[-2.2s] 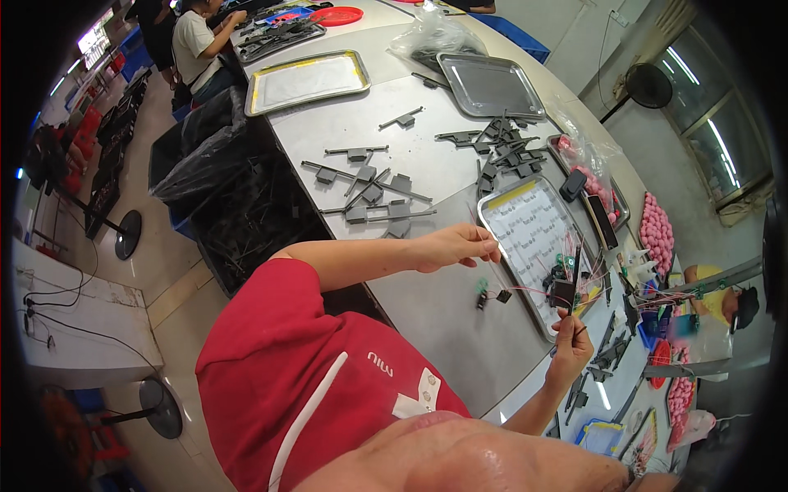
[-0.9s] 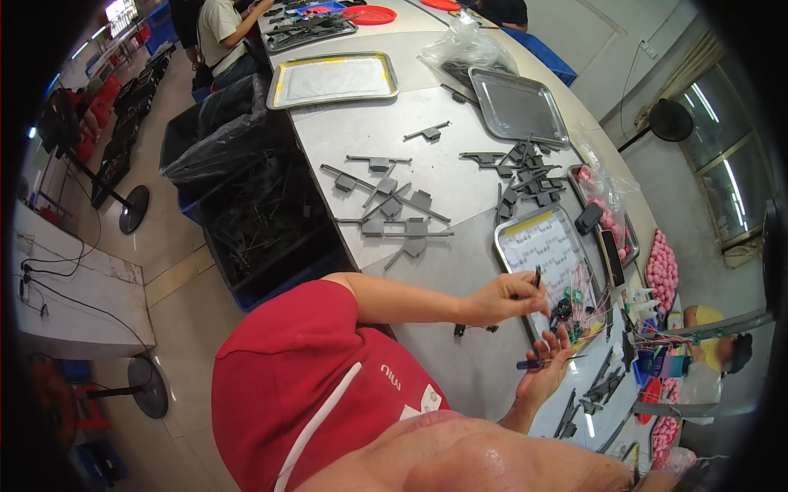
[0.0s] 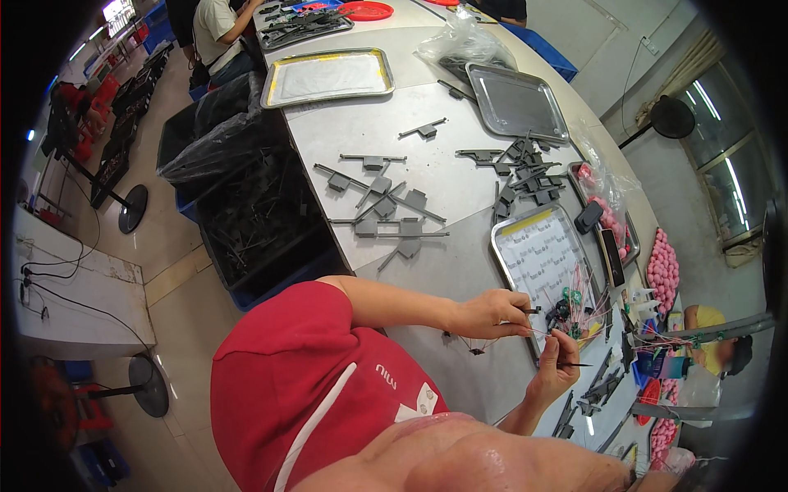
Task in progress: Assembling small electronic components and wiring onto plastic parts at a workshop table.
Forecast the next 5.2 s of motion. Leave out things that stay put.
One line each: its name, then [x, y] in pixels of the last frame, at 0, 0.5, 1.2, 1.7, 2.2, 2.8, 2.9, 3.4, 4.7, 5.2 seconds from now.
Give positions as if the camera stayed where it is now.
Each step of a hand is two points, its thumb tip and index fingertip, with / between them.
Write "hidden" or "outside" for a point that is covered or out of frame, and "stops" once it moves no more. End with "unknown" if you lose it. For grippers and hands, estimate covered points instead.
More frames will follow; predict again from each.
dark gray plastic housing half: [527, 311] [535, 322] [534, 341] [520, 331] [527, 335] [525, 329] [525, 326] [525, 334] [525, 326] [498, 331]
wired green circuit board assembly: [468, 347] [460, 351] [465, 341] [464, 340] [455, 341] [444, 339] [445, 337] [433, 344] [436, 338] [442, 336]
blue-handled screwdriver: [560, 364] [564, 368] [566, 379] [567, 363] [566, 360] [557, 356] [559, 353] [554, 359] [546, 357] [550, 342]
left hand: [525, 337]/[523, 330] [529, 352]/[518, 352] [550, 333]/[559, 330] [537, 320]/[547, 325] [532, 332]/[540, 332] [528, 337]/[531, 336] [529, 335]/[532, 335] [529, 342]/[529, 342] [528, 334]/[531, 336] [530, 325]/[529, 332]
right hand: [553, 338]/[556, 332] [559, 340]/[563, 331] [556, 355]/[561, 347] [555, 338]/[558, 333] [551, 334]/[556, 328] [540, 333]/[545, 329] [541, 331]/[545, 326] [542, 336]/[543, 330] [543, 331]/[541, 323] [549, 336]/[546, 319]

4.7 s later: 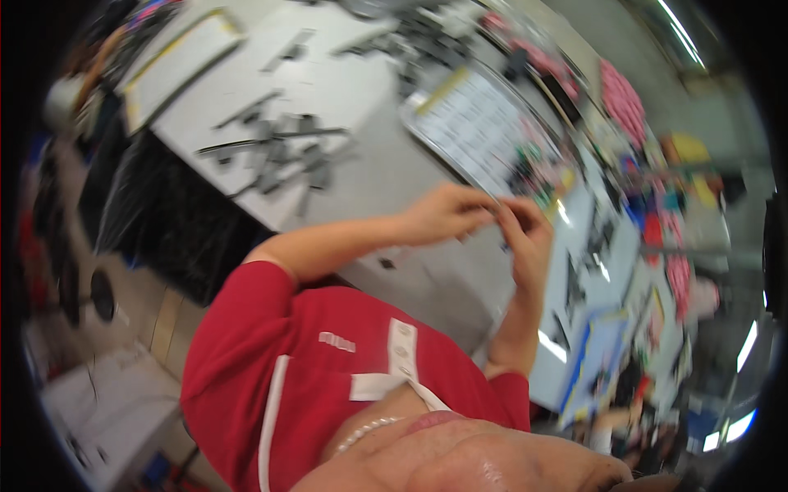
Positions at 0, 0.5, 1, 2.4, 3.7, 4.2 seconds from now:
dark gray plastic housing half: [478, 207] [448, 226] [448, 226] [447, 223] [453, 207] [461, 223]
blue-handled screwdriver: [517, 234] [514, 216] [503, 226] [501, 225] [502, 219] [526, 223]
right hand: [501, 205]/[496, 196] [510, 211]/[499, 191] [497, 218]/[494, 191] [500, 226]/[492, 189] [501, 214]/[496, 189] [509, 199]/[500, 198]

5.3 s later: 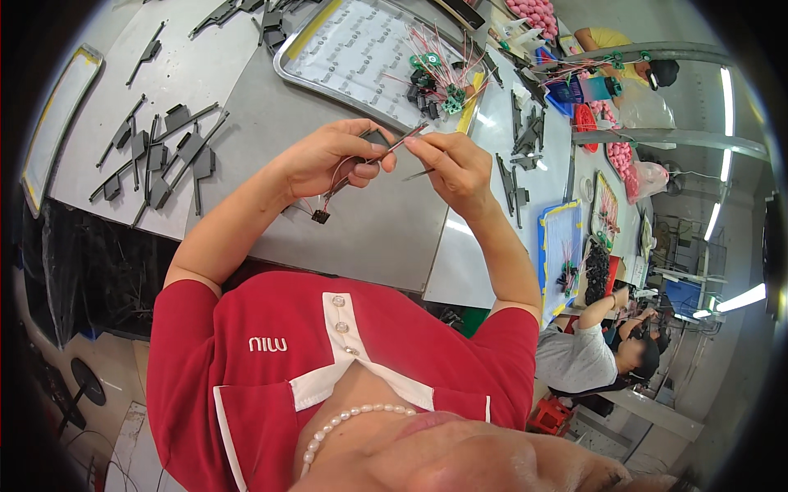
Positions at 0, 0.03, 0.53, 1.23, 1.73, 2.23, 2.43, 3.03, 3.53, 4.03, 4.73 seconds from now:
dark gray plastic housing half: [377, 145] [377, 146] [378, 148] [377, 144] [370, 134] [372, 133] [372, 133] [367, 129] [366, 123] [384, 76] [395, 75]
wired green circuit board assembly: [318, 212] [318, 212] [319, 212] [321, 211] [322, 203] [321, 201] [321, 202] [297, 166] [297, 169] [341, 170] [377, 96]
blue-handled screwdriver: [438, 169] [439, 169] [429, 175] [422, 180] [427, 147] [439, 153] [444, 156] [458, 164] [418, 146] [434, 148] [458, 152]
left hand: [380, 147]/[394, 139] [381, 147]/[393, 139] [379, 152]/[388, 147] [381, 154]/[389, 146] [381, 141]/[387, 134] [382, 140]/[388, 134] [382, 140]/[388, 134] [376, 136]/[377, 130] [376, 125]/[382, 118] [365, 95]/[369, 78] [369, 106]/[364, 100]
right hand: [425, 149]/[414, 138] [423, 149]/[412, 140] [420, 160]/[403, 150] [416, 167]/[400, 152] [427, 155]/[412, 134] [428, 152]/[409, 132] [427, 152]/[407, 133] [403, 147]/[392, 125] [418, 135]/[404, 118] [389, 135]/[387, 128] [434, 129]/[431, 117]

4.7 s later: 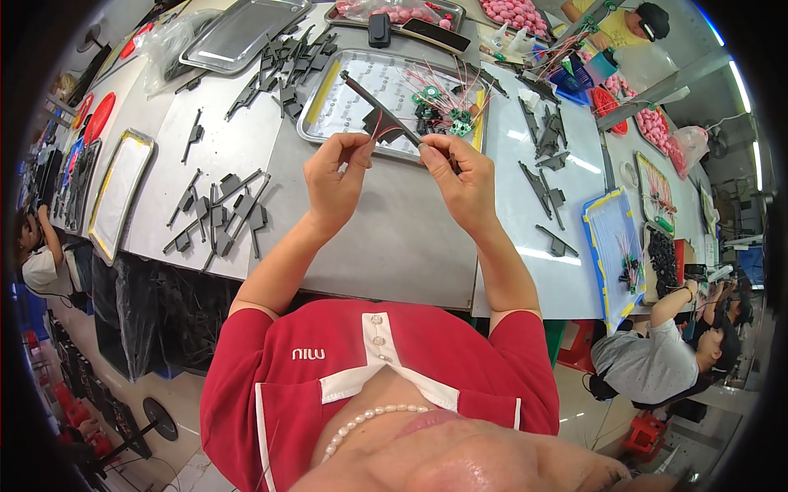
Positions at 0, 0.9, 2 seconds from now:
dark gray plastic housing half: [382, 116] [397, 140] [374, 155]
wired green circuit board assembly: [373, 137] [383, 226] [381, 222]
blue-handled screwdriver: [454, 165] [469, 170] [514, 161]
dark gray plastic cover half: [557, 244] [557, 244] [440, 158]
left hand: [371, 147]/[366, 143] [389, 136]/[411, 134] [373, 159]/[390, 145]
right hand: [425, 150]/[423, 142] [438, 152]/[427, 152] [496, 134]/[490, 121]

